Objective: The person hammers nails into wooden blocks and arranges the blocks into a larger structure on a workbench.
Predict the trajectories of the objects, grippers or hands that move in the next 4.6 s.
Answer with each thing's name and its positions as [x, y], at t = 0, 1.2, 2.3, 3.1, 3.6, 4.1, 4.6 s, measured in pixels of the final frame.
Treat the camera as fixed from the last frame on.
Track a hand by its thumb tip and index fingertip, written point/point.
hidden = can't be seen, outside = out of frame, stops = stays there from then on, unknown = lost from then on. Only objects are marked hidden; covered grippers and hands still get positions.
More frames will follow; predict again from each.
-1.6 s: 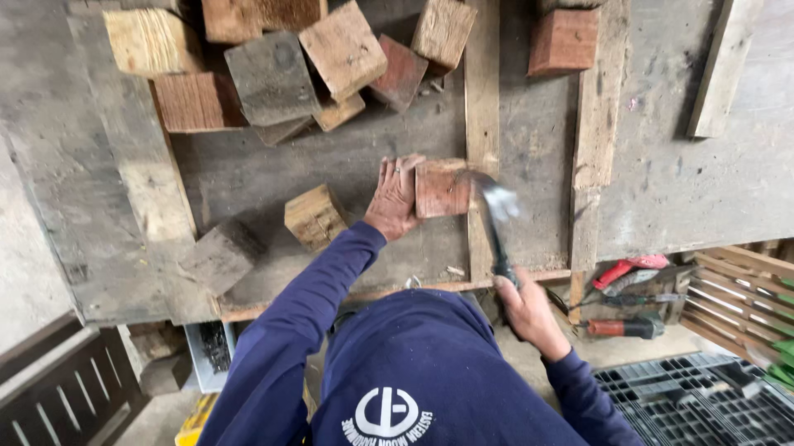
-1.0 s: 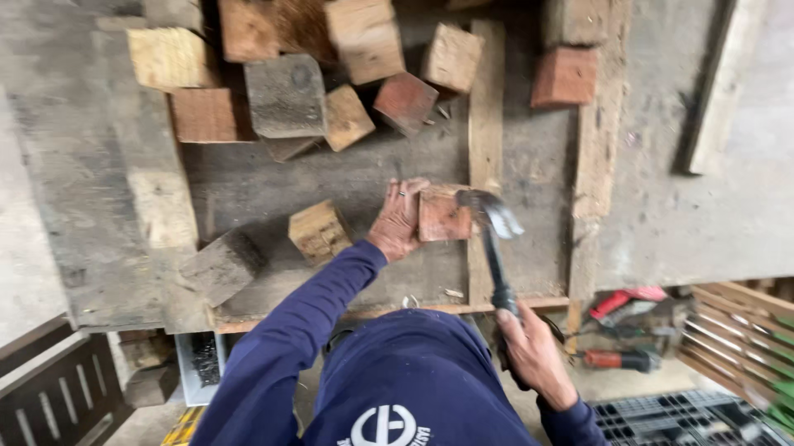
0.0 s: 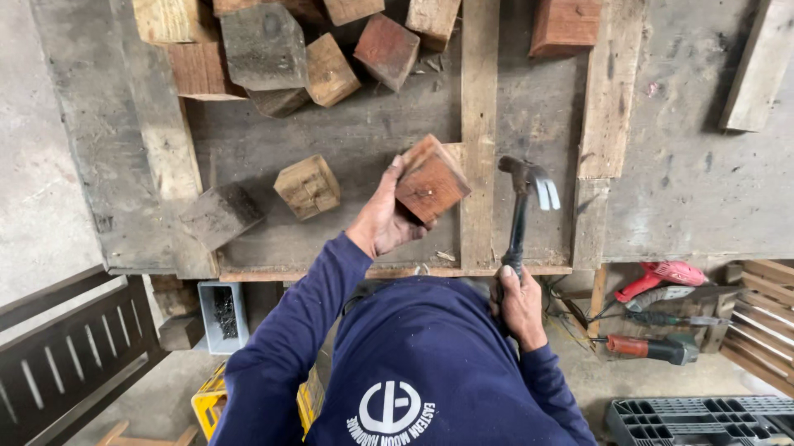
claw hammer with black grip: [519, 225] [510, 217] [587, 200] [522, 219] [519, 231] [523, 220] [558, 187]
reddish wooden block with dark nail marks: [432, 181] [463, 159] [463, 164] [466, 163] [464, 164] [457, 156] [582, 73]
left hand: [392, 158]/[434, 185] [460, 200]/[435, 132] [462, 203]/[440, 134] [466, 199]/[440, 138] [463, 205]/[429, 132] [456, 192]/[427, 136] [569, 111]/[550, 40]
right hand: [504, 272]/[499, 283] [521, 262]/[522, 265] [553, 272]/[540, 265] [513, 253]/[522, 256] [511, 262]/[524, 263] [521, 258]/[515, 267] [549, 220]/[566, 225]

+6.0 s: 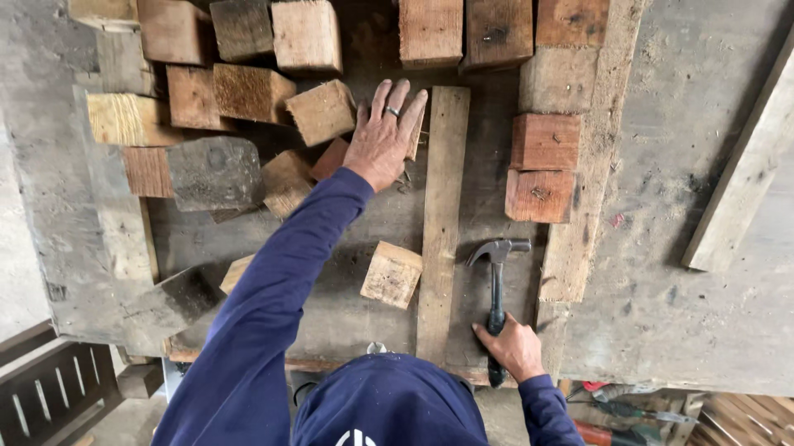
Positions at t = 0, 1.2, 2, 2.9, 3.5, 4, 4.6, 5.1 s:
claw hammer with black grip: [496, 297] [505, 292] [489, 311] [495, 300] [444, 364] outside [443, 378] [438, 365]
tan wooden block: [399, 128] [372, 309] [542, 237] [361, 278] [367, 289] [398, 289] stops
left hand: [404, 155]/[424, 87] [389, 326]/[339, 279] [531, 265]/[509, 197] [330, 285]/[353, 255] [385, 315]/[338, 255] [409, 312]/[377, 256] [409, 315]/[379, 256] [414, 323]/[383, 257]
right hand: [476, 326]/[500, 326] [481, 325]/[515, 324] [478, 347]/[500, 349] [477, 334]/[502, 339] [417, 399]/[416, 395] outside [436, 415]/[437, 417] [426, 409]/[426, 412]

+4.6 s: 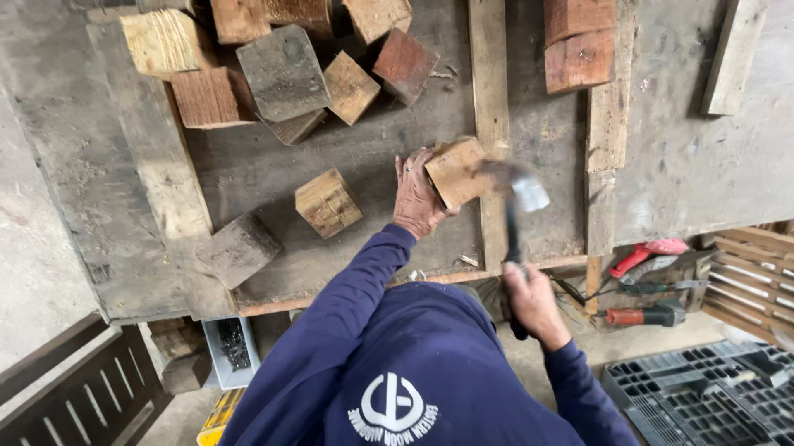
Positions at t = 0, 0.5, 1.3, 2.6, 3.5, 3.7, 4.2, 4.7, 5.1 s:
claw hammer with black grip: [514, 235] [504, 233] [494, 240] [539, 229] [556, 206] [561, 200] stops
tan wooden block: [459, 172] [462, 173] [449, 179] [522, 129] [540, 124] [633, 94] [629, 36] [659, 25] [659, 25]
left hand: [461, 209]/[431, 151] [467, 214]/[434, 151] [460, 214]/[428, 151] [559, 159]/[510, 104] [570, 147]/[537, 71] [608, 141]/[603, 79] [609, 95]/[609, 62] [454, 107]/[436, 73] [377, 102]/[323, 72]
right hand: [516, 263]/[513, 272] [503, 267]/[500, 276] [494, 265]/[493, 278] [548, 267]/[558, 262] [543, 140]/[600, 102] [639, 94]/[699, 73] [628, 41]/[689, 5] [457, 109]/[452, 86] [403, 87]/[402, 33]

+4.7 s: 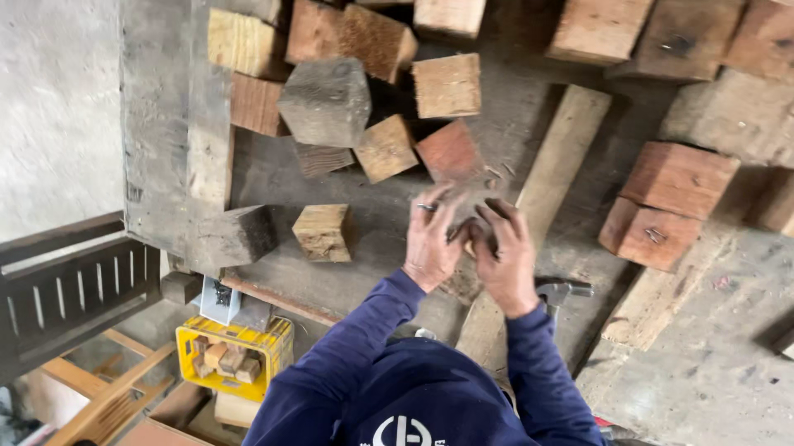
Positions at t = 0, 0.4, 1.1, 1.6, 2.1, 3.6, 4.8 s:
claw hammer with black grip: [552, 320] [552, 320] [552, 320] [552, 320] [552, 320] [552, 320] outside
tan wooden block with rough edges: [447, 85] [447, 85] [475, 64] [641, 277] outside [626, 318] [522, 292]
left hand: [470, 224]/[463, 189] [407, 181]/[366, 139] [457, 179]/[441, 144] [628, 281]/[630, 231] outside [591, 359]/[653, 280] [494, 327]/[499, 257]
right hand: [472, 228]/[478, 205] [436, 179]/[454, 133] [464, 104]/[514, 25] [670, 304]/[695, 270] outside [599, 372]/[700, 342] outside

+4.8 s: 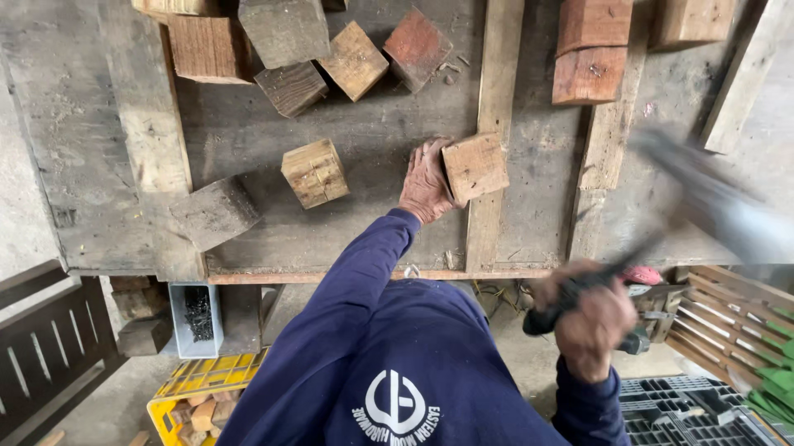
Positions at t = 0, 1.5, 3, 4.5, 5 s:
claw hammer with black grip: [639, 245] [541, 191] [630, 112] stops
reddish wooden block with dark nail marks: [588, 76] [588, 76] [588, 76] [568, 106] [573, 92]
plain reddish wooden block: [594, 25] [594, 25] [594, 25] [563, 61] [599, 21]
tan wooden block with rough edges: [475, 168] [566, 116] [726, 12] stops
left hand: [467, 202]/[447, 133] [579, 161]/[568, 70] [620, 35]/outside [578, 59]/[590, 15] outside
right hand: [579, 284]/[554, 277] [534, 214]/[544, 214] [647, 68]/[711, 68] [543, 126]/[612, 78] [541, 109]/[618, 73]

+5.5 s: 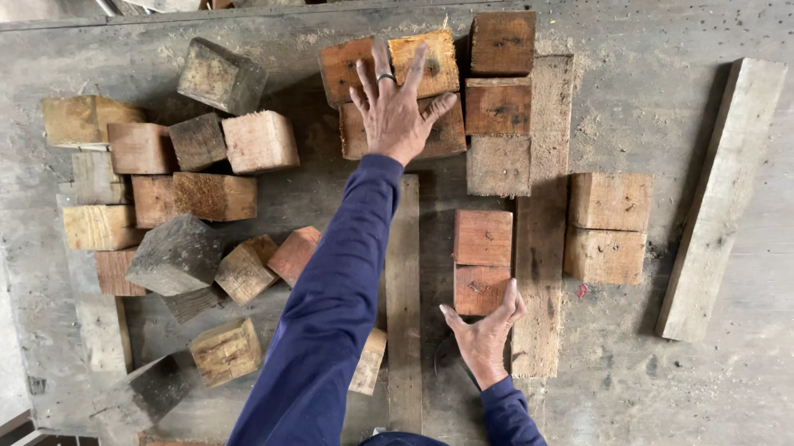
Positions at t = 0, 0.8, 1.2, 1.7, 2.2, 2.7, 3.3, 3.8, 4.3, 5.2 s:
reddish wooden block with dark nail marks: [481, 290] [482, 279] [485, 276] [489, 275] [492, 274] [501, 261] [489, 244] [490, 239] [520, 232] [520, 232]
plain reddish wooden block: [483, 237] [483, 237] [483, 237] [483, 237] [483, 237] [498, 207] [490, 194] stops
left hand: [453, 100]/[417, 47] [486, 50]/[416, 13] [481, 80]/[404, 57] [481, 86]/[411, 60] [478, 99]/[424, 65] [477, 100]/[423, 64] [474, 268]/[450, 241] [481, 269]/[464, 249] [359, 380]/[352, 358] [232, 311]/[185, 279]
right hand: [444, 310]/[515, 286] [446, 301]/[514, 271] [448, 296]/[516, 265] [453, 296]/[523, 265] [454, 295]/[528, 269] [462, 281]/[538, 256] [475, 288]/[522, 262] [496, 298]/[521, 261] [370, 390]/[358, 363] [245, 351]/[228, 322]

